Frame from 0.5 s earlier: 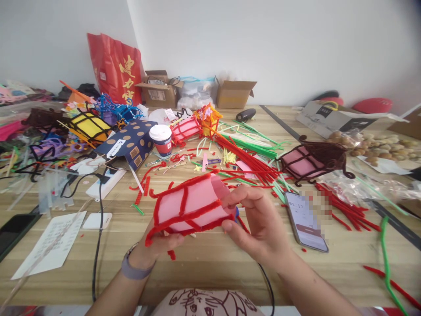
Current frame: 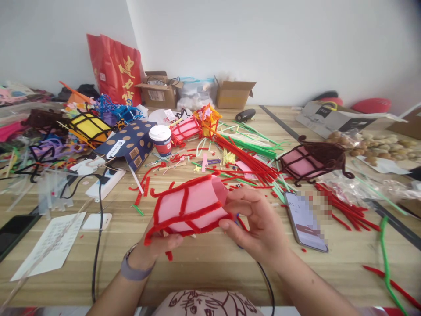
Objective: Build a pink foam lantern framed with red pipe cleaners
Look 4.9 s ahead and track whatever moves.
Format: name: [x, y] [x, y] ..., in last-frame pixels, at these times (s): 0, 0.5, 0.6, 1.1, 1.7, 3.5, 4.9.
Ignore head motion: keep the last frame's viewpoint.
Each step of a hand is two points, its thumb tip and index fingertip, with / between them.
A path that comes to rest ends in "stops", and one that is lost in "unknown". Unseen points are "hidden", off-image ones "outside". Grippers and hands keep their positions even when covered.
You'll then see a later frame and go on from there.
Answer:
pink foam lantern with red pipe cleaner frame: [189, 207] [189, 205] [189, 203] [190, 193] [191, 199] [185, 192] [196, 199]
blue hot glue gun: [236, 219] [236, 219] [236, 219] [236, 219] [236, 219] [264, 205] [264, 194]
left hand: [184, 235]/[181, 231] [185, 234]/[181, 231] [185, 232]/[184, 223] [172, 209]/[177, 189] [164, 201]/[175, 193] [183, 209]/[181, 201] [199, 221]/[197, 225]
right hand: [219, 220]/[224, 199] [222, 212]/[228, 197] [223, 207]/[227, 190] [240, 181]/[238, 179] [218, 208]/[219, 195] [263, 213]/[251, 226] [233, 201]/[240, 193]

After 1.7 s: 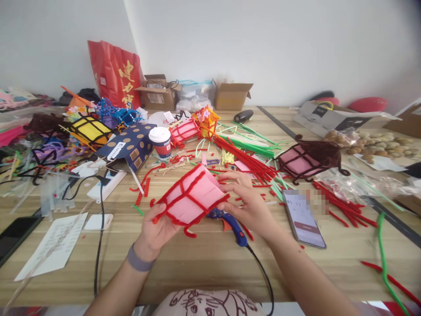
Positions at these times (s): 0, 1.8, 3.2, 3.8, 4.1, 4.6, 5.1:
pink foam lantern with red pipe cleaner frame: [191, 197] [184, 191] [196, 197] [198, 200] [192, 194] stops
blue hot glue gun: [229, 217] [261, 202] [261, 192] [267, 195] [273, 197] [260, 202] [256, 202]
left hand: [164, 200]/[175, 193] [183, 207]/[181, 200] [199, 219]/[197, 223] [203, 224]/[204, 220] [192, 213]/[193, 211] [190, 213]/[191, 204] [190, 214]/[191, 204]
right hand: [217, 206]/[217, 193] [259, 209]/[249, 222] [231, 199]/[239, 192] [235, 197]/[245, 194] [252, 199]/[248, 198] [255, 209]/[243, 216] [250, 212]/[241, 217]

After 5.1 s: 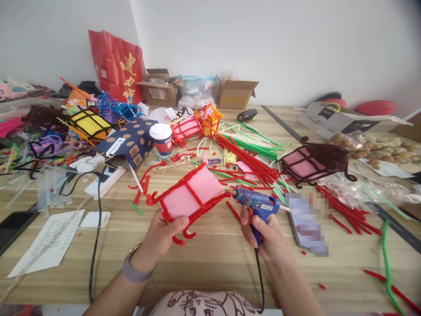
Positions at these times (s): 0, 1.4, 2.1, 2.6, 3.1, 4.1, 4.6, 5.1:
pink foam lantern with red pipe cleaner frame: [191, 194] [191, 194] [190, 194] [187, 192] [183, 190] [193, 195] [194, 198] [195, 199]
blue hot glue gun: [259, 206] [260, 210] [259, 212] [254, 204] [232, 220] stops
right hand: [254, 217]/[243, 221] [248, 218]/[245, 226] [241, 216]/[239, 221] [243, 206]/[244, 209] [227, 225]/[230, 230] [228, 199]/[228, 198] [231, 199]/[233, 205] [232, 200]/[238, 207]

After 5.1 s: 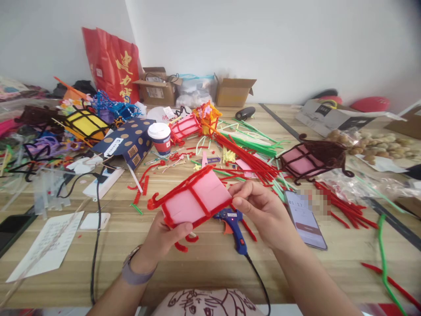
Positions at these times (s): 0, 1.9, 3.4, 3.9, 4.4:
right hand: [233, 198]/[239, 205] [241, 193]/[238, 190] [234, 205]/[241, 192] [235, 205]/[240, 194] [235, 208]/[240, 197]

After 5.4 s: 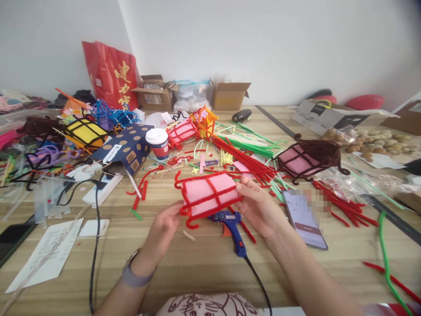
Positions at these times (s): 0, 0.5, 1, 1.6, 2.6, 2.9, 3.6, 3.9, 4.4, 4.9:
pink foam lantern with red pipe cleaner frame: [209, 195] [202, 196] [202, 198] [199, 198] [191, 195] [189, 194] [187, 194] [185, 193] [185, 192] [184, 189]
left hand: [169, 219]/[192, 204] [192, 214]/[194, 210] [192, 216]/[193, 215] [190, 212]/[192, 209] [184, 209]/[183, 208] [181, 205]/[180, 204] [176, 200]/[177, 196] [176, 200]/[178, 194] [184, 208]/[182, 198] [183, 207]/[179, 198]
right hand: [235, 185]/[244, 183] [229, 189]/[237, 184] [228, 191]/[236, 186] [224, 189]/[229, 185] [215, 183]/[220, 176] [214, 177]/[219, 180] [211, 186]/[212, 189] [212, 186]/[211, 187] [218, 186]/[217, 189] [218, 187]/[214, 191]

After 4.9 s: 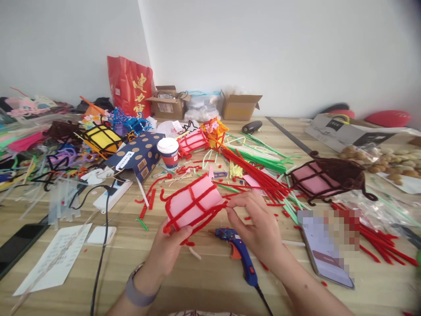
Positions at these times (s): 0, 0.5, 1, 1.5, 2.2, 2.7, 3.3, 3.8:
blue hot glue gun: [238, 240] [239, 242] [286, 252] [257, 225] [253, 227] stops
left hand: [192, 224]/[188, 213] [187, 224]/[182, 204] [179, 218]/[179, 199] [183, 219]/[183, 205] [187, 223]/[187, 202] stops
right hand: [230, 206]/[226, 210] [242, 258]/[245, 256] [266, 259]/[260, 254] [238, 231]/[234, 230] [233, 228]/[228, 232] [232, 228]/[230, 233] stops

